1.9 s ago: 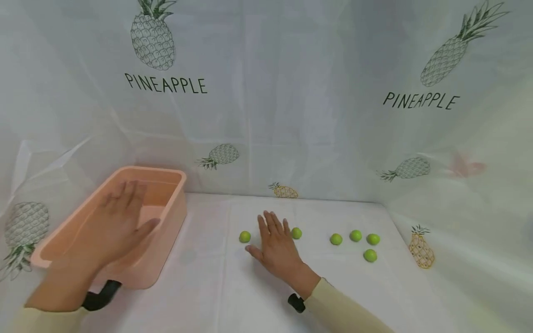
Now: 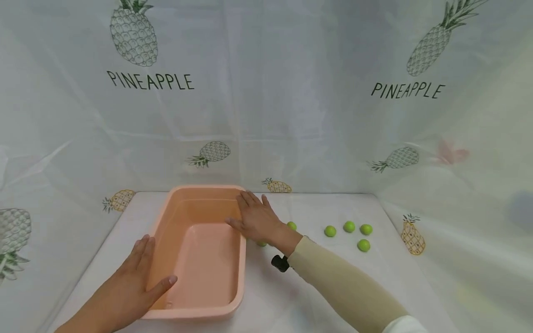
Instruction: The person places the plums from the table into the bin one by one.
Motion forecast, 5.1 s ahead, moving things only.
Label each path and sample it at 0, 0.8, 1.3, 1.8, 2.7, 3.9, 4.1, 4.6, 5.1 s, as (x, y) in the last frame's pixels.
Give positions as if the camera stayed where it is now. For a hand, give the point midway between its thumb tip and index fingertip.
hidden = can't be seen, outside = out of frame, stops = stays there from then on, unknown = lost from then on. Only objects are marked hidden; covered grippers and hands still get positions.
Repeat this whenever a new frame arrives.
pink plastic bin: (200, 252) (211, 254) (216, 255) (219, 254) (224, 253) stops
green plum: (291, 226) (291, 226) (291, 226) (291, 226) (295, 224) (229, 222) stops
left hand: (159, 261) (180, 230) (185, 228) unknown
right hand: (231, 209) (248, 208) (256, 205) (300, 214) (300, 226) (237, 227) (235, 232) stops

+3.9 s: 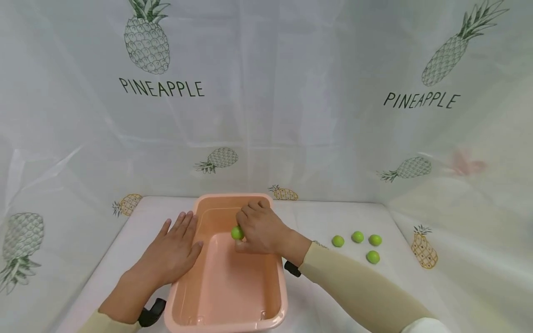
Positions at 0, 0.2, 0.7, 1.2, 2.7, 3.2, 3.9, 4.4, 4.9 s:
green plum: (237, 233) (236, 237) (236, 236) (237, 235) (235, 248) stops
green plum: (287, 239) (287, 239) (287, 239) (287, 239) (287, 239) (285, 239) (299, 233) (297, 215) (254, 215)
right hand: (243, 236) (241, 240) (242, 242) (242, 240) (295, 233) (290, 241) (304, 236) (304, 218) (259, 220)

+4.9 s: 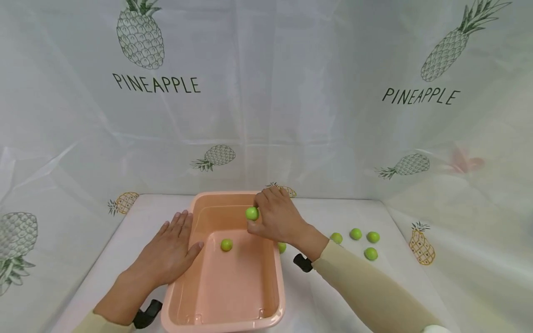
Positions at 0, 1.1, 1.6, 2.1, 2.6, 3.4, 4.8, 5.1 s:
green plum: (252, 214) (238, 289) stops
green plum: (281, 247) (281, 247) (281, 247) (281, 247) (281, 247) (279, 245) (237, 236) (230, 241)
right hand: (257, 218) (241, 237) (247, 237) (287, 212) (284, 246) (282, 250) (245, 240) (238, 245)

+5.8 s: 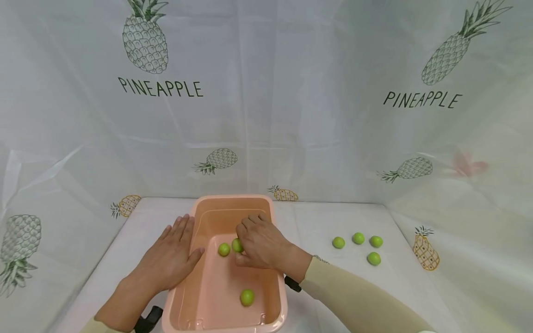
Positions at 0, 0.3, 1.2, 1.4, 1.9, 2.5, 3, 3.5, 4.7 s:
green plum: (237, 245) (238, 244) (206, 313) stops
green plum: hidden hidden hidden hidden hidden hidden (304, 238) (309, 233) (261, 211)
right hand: (243, 250) (243, 250) (259, 222) (278, 211) (281, 246) (281, 250) (309, 243) (316, 238) (266, 214)

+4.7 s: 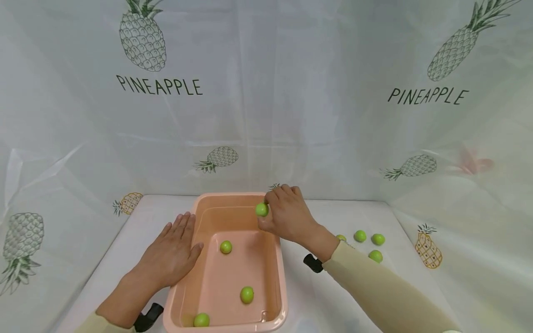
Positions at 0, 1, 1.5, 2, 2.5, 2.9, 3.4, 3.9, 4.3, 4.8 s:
green plum: (261, 210) (240, 254) stops
green plum: hidden hidden hidden hidden hidden hidden (286, 232) (298, 221) (292, 212) (249, 212)
right hand: (267, 213) (248, 230) (255, 220) (291, 214) (276, 236) (275, 238) (292, 237) (308, 226) (303, 217) (263, 215)

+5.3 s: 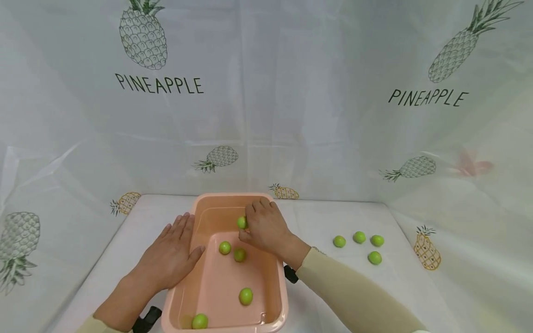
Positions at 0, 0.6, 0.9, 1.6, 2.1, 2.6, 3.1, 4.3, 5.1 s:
green plum: (243, 222) (244, 225) (221, 233) stops
green plum: (375, 258) (375, 258) (375, 258) (375, 258) (375, 258) (375, 258) hidden (370, 257) (338, 257)
right hand: (247, 226) (249, 224) (251, 223) (251, 219) (282, 213) (335, 231) (371, 253) (380, 262) (346, 260)

